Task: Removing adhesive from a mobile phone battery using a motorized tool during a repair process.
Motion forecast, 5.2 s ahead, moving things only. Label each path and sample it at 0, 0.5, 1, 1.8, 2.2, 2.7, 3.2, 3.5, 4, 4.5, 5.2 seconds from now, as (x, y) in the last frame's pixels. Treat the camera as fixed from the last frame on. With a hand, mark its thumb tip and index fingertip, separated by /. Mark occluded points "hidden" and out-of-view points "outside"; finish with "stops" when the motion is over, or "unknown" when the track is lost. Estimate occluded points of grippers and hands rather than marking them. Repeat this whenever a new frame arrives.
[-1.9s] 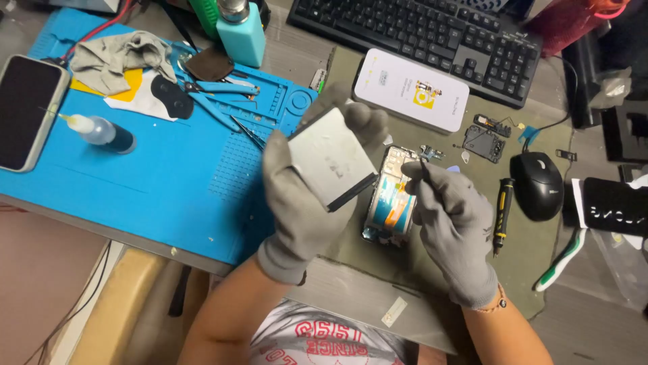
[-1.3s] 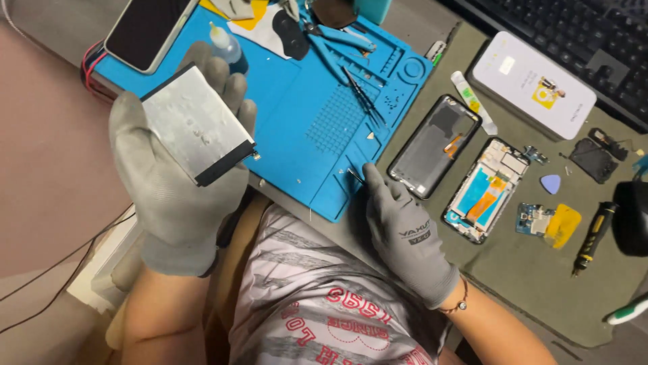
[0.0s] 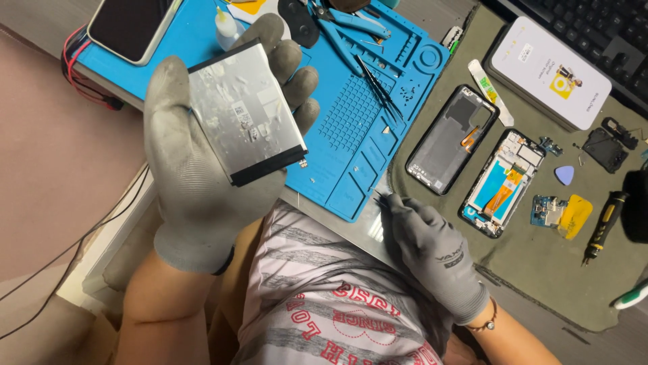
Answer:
silver phone battery: (244, 112) (248, 114) (247, 117) (299, 134) (334, 160) (321, 151) (323, 155) (320, 156) (318, 153) (308, 141) (324, 124)
black tweezers: (382, 199) (373, 200) (378, 199) (395, 204) (395, 197) (390, 211) (394, 211) (399, 207) (393, 205) (399, 208) (403, 208)
left hand: (172, 60)/(271, 24) (179, 62)/(273, 29) (178, 66)/(273, 31) (255, 75)/(342, 67) (300, 105)/(379, 109) (283, 96)/(366, 90) (289, 96)/(369, 101) (282, 98)/(365, 101) (278, 100)/(360, 94) (259, 87)/(345, 79) (306, 101)/(312, 65)
right hand: (395, 224)/(391, 207) (397, 230)/(387, 198) (391, 219)/(388, 194) (404, 224)/(405, 198) (406, 212)/(397, 196) (391, 220)/(396, 201) (392, 217)/(401, 198) (400, 213)/(410, 194) (397, 220)/(401, 200) (402, 221)/(409, 201) (404, 218)/(415, 202)

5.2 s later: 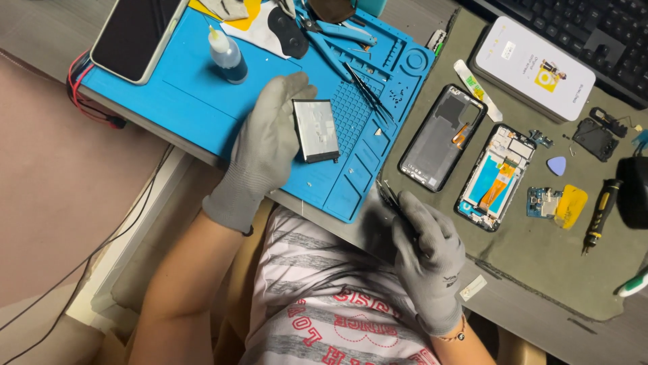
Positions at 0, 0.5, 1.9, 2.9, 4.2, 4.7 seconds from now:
silver phone battery: (316, 131) (315, 131) (315, 131) (309, 134) (472, 120) (556, 86)
black tweezers: (398, 208) (389, 202) (401, 203) (340, 132) (489, 101) outside
left hand: (297, 110)/(302, 76) (350, 132)/(353, 90) (220, 123)/(205, 153) (234, 92)/(279, 106) (398, 57)/(476, 72) (518, 44)/(565, 30)
right hand: (400, 217)/(409, 201) (398, 217)/(400, 199) (407, 218)/(420, 199) (332, 133)/(330, 139) (460, 104)/(469, 131) outside

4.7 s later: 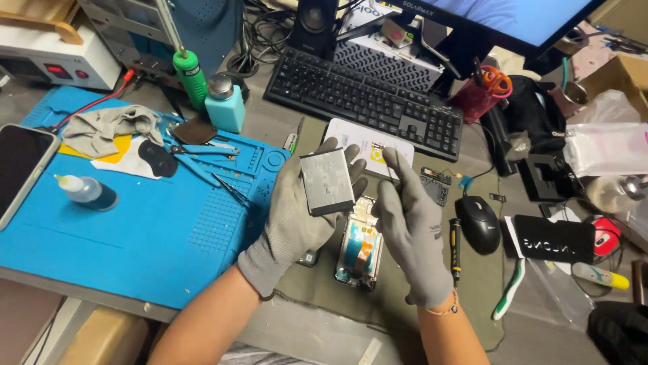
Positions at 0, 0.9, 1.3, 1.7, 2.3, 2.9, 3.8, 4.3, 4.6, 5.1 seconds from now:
silver phone battery: (327, 181) (309, 193) (306, 197) (305, 196) (304, 195) (300, 201) (305, 201) (304, 202) (306, 204) (308, 204)
black tweezers: (393, 174) (366, 208) (358, 217) (354, 222) (356, 214) (349, 215) (348, 220) stops
left hand: (300, 155)/(334, 139) (295, 164)/(336, 153) (285, 164)/(329, 156) (279, 165)/(333, 163) (276, 167)/(329, 158) (261, 185)/(304, 170) (271, 190)/(308, 176) (273, 191)/(307, 177) (281, 200)/(312, 184) (279, 203)/(314, 186)
right hand: (393, 183)/(391, 151) (365, 218)/(359, 192) (358, 221)/(351, 201) (350, 222)/(350, 216) (355, 213)/(351, 196) (348, 214)/(342, 207) (347, 218)/(346, 199) (349, 220)/(348, 206) (342, 219)/(344, 220) (341, 219)/(346, 225)

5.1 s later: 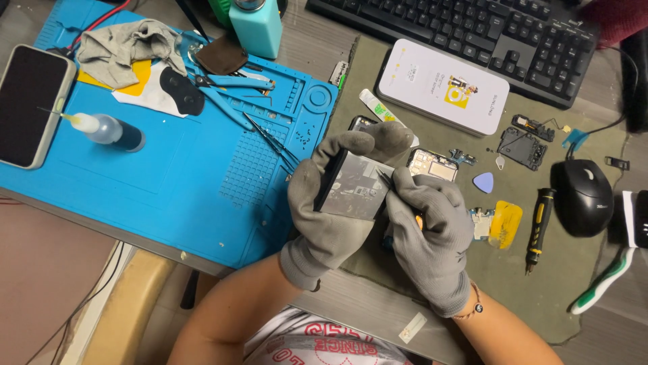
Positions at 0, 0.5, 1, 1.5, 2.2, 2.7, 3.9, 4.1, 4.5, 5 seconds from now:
left hand: (313, 173)/(365, 150) (318, 199)/(365, 147) (317, 164)/(363, 151) (307, 150)/(356, 147) (300, 155)/(359, 146) (307, 159)/(364, 152) (317, 145)/(368, 147) (318, 139)/(371, 143) (317, 133)/(373, 141) (315, 141)/(375, 149)
right hand: (395, 188)/(402, 197) (401, 193)/(405, 201) (399, 196)/(403, 199) (398, 200)/(402, 207) (405, 190)/(408, 176) (403, 187)/(405, 174) (408, 186)/(393, 187) (405, 186)/(399, 183) (412, 175)/(409, 193) (408, 187)/(408, 186)

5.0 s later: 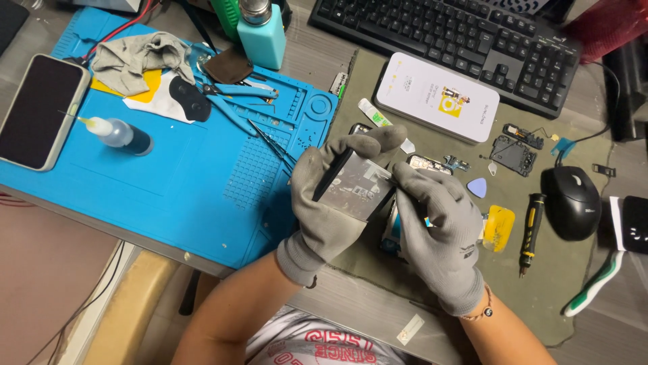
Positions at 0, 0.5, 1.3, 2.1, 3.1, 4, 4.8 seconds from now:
silver phone battery: (355, 186) (354, 187) (351, 188) (350, 185) (347, 185) (345, 182) (339, 178)
left hand: (317, 139)/(373, 146) (321, 155)/(374, 154) (316, 154)/(369, 152) (311, 150)/(365, 151) (304, 148)/(352, 152) (297, 146)/(353, 152) (285, 143)/(346, 150)
right hand: (404, 184)/(403, 183) (408, 188)/(402, 170) (397, 190)/(406, 199) (403, 197)/(401, 177) (401, 196)/(408, 183) (401, 198)/(404, 192) (393, 195)/(404, 198)

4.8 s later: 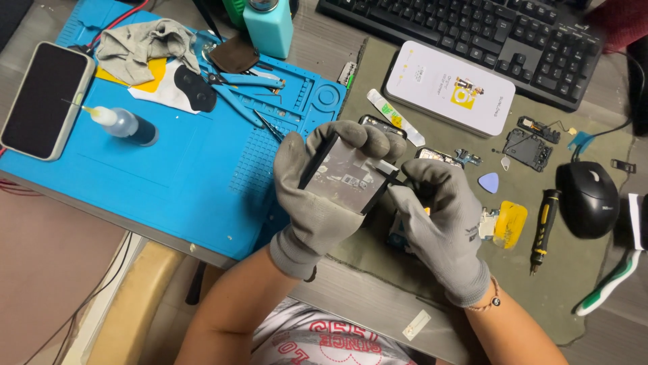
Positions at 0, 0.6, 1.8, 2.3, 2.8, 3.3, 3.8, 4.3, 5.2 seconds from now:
silver phone battery: (348, 174) (345, 171) (337, 166) (337, 166) (336, 168) (331, 166) (327, 165) stops
black tweezers: (399, 182) (387, 179) (382, 180) (383, 181) (386, 187) (388, 182) (383, 183) (376, 179) (374, 180)
left hand: (292, 136)/(357, 145) (295, 135)/(358, 141) (294, 130)/(344, 135) (296, 131)/(346, 135) (283, 127)/(343, 135) (271, 126)/(332, 132) (268, 126)/(331, 132) (277, 125)/(330, 128) (273, 121)/(331, 127)
right hand: (403, 191)/(415, 195) (394, 185)/(417, 221) (389, 196)/(416, 226) (394, 191)/(395, 205) (401, 195)/(402, 187) (392, 192)/(374, 181) (400, 186)/(421, 221) (386, 192)/(381, 218) (385, 192)/(392, 219)

